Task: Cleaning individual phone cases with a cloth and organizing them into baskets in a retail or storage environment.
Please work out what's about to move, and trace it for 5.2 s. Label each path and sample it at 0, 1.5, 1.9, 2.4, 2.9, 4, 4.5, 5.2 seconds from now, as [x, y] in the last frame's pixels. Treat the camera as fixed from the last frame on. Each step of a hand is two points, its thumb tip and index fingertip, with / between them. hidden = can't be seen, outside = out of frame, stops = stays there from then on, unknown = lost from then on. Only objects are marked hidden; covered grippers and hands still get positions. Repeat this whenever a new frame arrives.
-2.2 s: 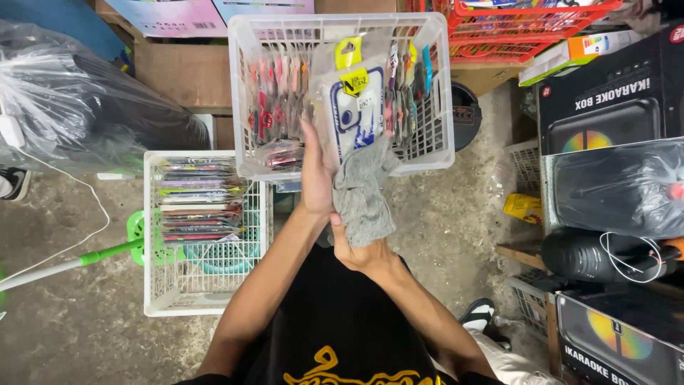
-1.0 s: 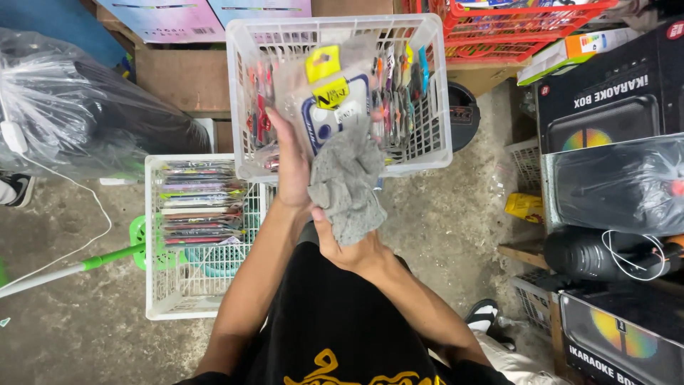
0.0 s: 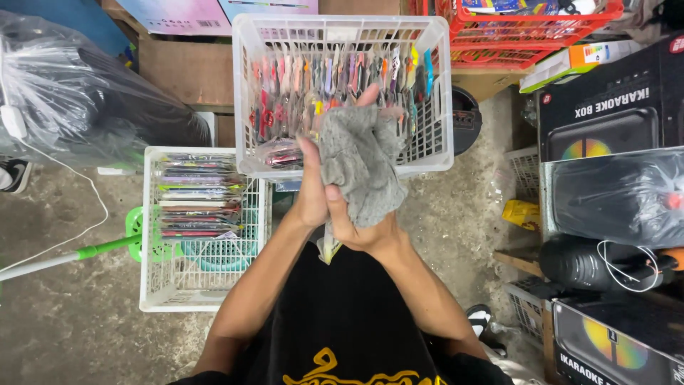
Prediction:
grey cloth: [361, 163] [416, 186] [458, 176] [460, 169] [450, 171] [430, 193] [334, 202] [403, 200]
packaged clear phone case with yellow label: [331, 182] [394, 129] [386, 134] [379, 146] hidden hidden hidden hidden
green phone case in purple UKG packaging: hidden hidden hidden hidden hidden [186, 255] [184, 219] [324, 140]
left hand: [302, 136]/[367, 88] [371, 121]/[362, 88] [381, 129]/[393, 118] [384, 150]/[382, 140] [373, 146]/[360, 135] [202, 247]/[192, 247] [173, 231]/[184, 233] [311, 142]/[358, 133]
right hand: [329, 187]/[328, 149] [428, 157]/[422, 152] [450, 159]/[448, 155] [443, 162]/[440, 156] [437, 162]/[434, 157] [440, 183]/[444, 177] [336, 200]/[335, 190] [420, 195]/[413, 183]

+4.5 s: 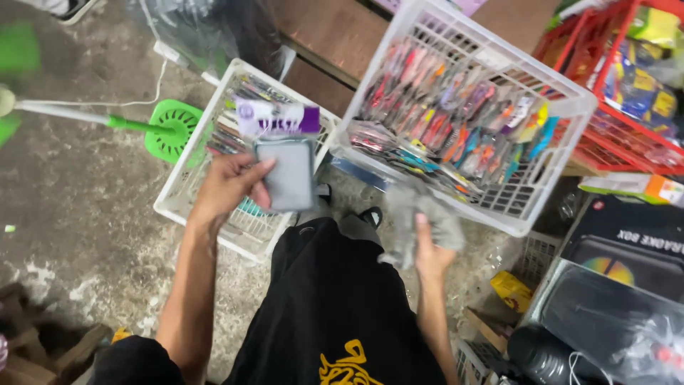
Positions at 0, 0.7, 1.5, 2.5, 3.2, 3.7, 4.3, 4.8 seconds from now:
grey cloth: [419, 219] [483, 253] [492, 252] [491, 256] [525, 251] [531, 251] [556, 240] [572, 233]
green phone case in purple UKG packaging: [283, 160] [475, 173] [527, 172] [533, 194] [515, 195] [521, 216] [504, 239] [483, 242]
left hand: [271, 167]/[274, 173] [470, 171]/[503, 181] [518, 173]/[556, 179] [502, 188]/[554, 199] [472, 243]/[490, 213] [479, 190]/[533, 198] [489, 239]/[514, 235] [485, 230]/[504, 220]
right hand: [422, 219]/[426, 209] [505, 258]/[498, 242] [455, 257]/[477, 235] [448, 262]/[466, 240] [480, 262]/[487, 239] [480, 267]/[488, 247] [511, 266]/[504, 241] [529, 248]/[540, 228]

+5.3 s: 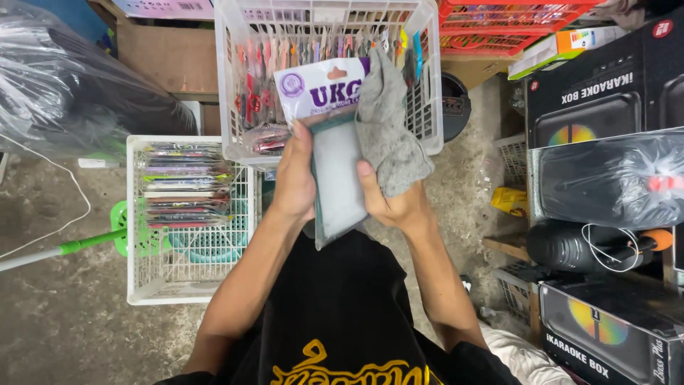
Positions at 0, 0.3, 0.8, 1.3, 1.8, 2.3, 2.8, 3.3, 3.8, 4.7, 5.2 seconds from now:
grey cloth: [389, 130] [369, 169] [372, 189] [336, 231] [416, 152] [374, 176] [347, 193] [346, 179] [350, 164] [343, 163] [338, 146]
green phone case in purple UKG packaging: [336, 158] [315, 135] [322, 134] [317, 106] [296, 97] [306, 98] [305, 89] [325, 96] [338, 107] [333, 132] [325, 143]
left hand: [296, 125]/[340, 108] [257, 90]/[316, 72] [270, 82]/[341, 77] [268, 113]/[338, 72] [245, 99]/[322, 69] [259, 99]/[335, 71] [252, 103]/[328, 71] [262, 115]/[348, 88] [304, 122]/[349, 108] [287, 124]/[328, 107] [316, 140]/[332, 97]
right hand: [364, 165]/[366, 137] [346, 206]/[360, 155] [347, 207]/[349, 176] [355, 191]/[340, 176] [421, 177]/[416, 147] [346, 190]/[347, 167] [318, 217]/[318, 193] [310, 209]/[314, 171] [307, 201]/[315, 163] [306, 208]/[307, 170] [309, 198]/[303, 183]

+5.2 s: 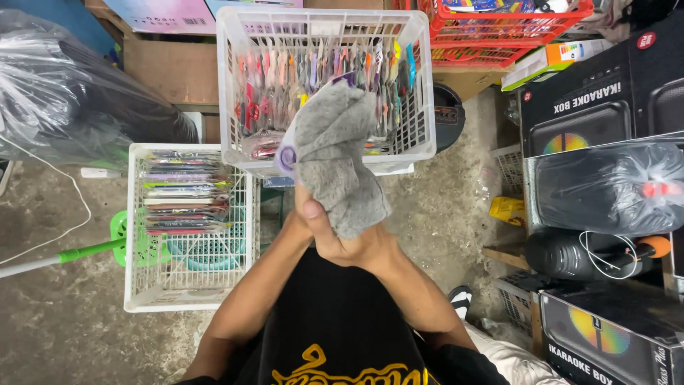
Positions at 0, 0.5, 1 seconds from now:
grey cloth: [338, 155] [370, 145] [389, 119]
green phone case in purple UKG packaging: [325, 152] [339, 162] [366, 177]
left hand: [316, 149]/[332, 109] [357, 172]/[358, 115] [365, 183]/[378, 139]
right hand: [309, 205]/[304, 190] [347, 181]/[346, 135] [388, 158]/[383, 120]

